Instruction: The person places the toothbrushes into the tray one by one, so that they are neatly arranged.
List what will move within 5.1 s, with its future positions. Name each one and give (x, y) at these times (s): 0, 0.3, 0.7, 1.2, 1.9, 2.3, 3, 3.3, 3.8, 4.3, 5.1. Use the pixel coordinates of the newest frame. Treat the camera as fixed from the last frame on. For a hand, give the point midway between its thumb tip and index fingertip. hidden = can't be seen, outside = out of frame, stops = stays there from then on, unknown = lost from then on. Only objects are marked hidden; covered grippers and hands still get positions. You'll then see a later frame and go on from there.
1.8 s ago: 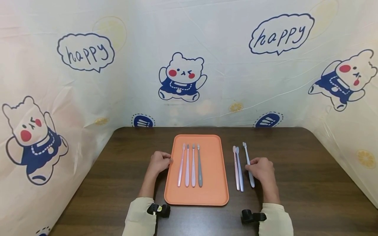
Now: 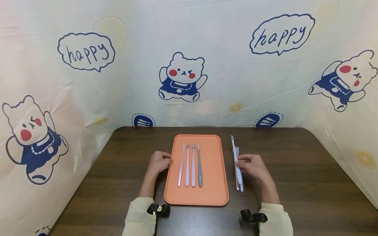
light blue toothbrush with gray bristles: (236, 160) (234, 159) (231, 159) (227, 159) (221, 160) (216, 161) (209, 163) (208, 164) stops
right hand: (231, 162) (229, 161) (226, 161) (221, 162) (215, 162) (211, 163) (204, 165) (203, 166) stops

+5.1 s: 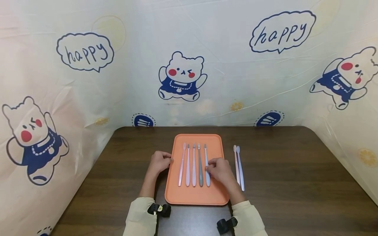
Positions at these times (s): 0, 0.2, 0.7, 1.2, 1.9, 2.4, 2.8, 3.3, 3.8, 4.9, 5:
right hand: (201, 166) (202, 165) (207, 162) (215, 161) (225, 160) (231, 161) (235, 165) (238, 172) (239, 173) (239, 170) (238, 169)

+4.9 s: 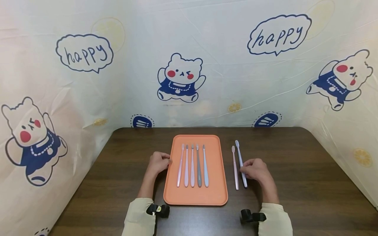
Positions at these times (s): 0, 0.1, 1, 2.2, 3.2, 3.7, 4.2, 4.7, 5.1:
periwinkle blue toothbrush: (242, 164) (240, 163) (225, 161) (219, 162) (212, 164) stops
right hand: (237, 170) (236, 169) (221, 167) (214, 167) (208, 168) (207, 169) (206, 170) (207, 168) (211, 165)

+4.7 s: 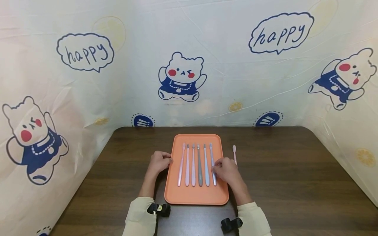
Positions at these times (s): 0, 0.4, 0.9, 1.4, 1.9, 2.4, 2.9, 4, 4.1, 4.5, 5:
right hand: (208, 168) (211, 164) (219, 163) (225, 163) (231, 168) (232, 172) (232, 173) (233, 174) (233, 173) (232, 170) (227, 167)

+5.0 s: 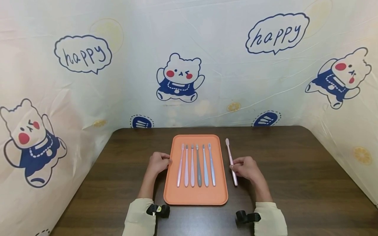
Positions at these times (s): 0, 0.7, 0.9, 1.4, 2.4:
pale pink toothbrush: (232, 162) (226, 161) (224, 160) (221, 161) (218, 164)
right hand: (226, 167) (221, 165) (219, 164) (216, 165) (212, 167)

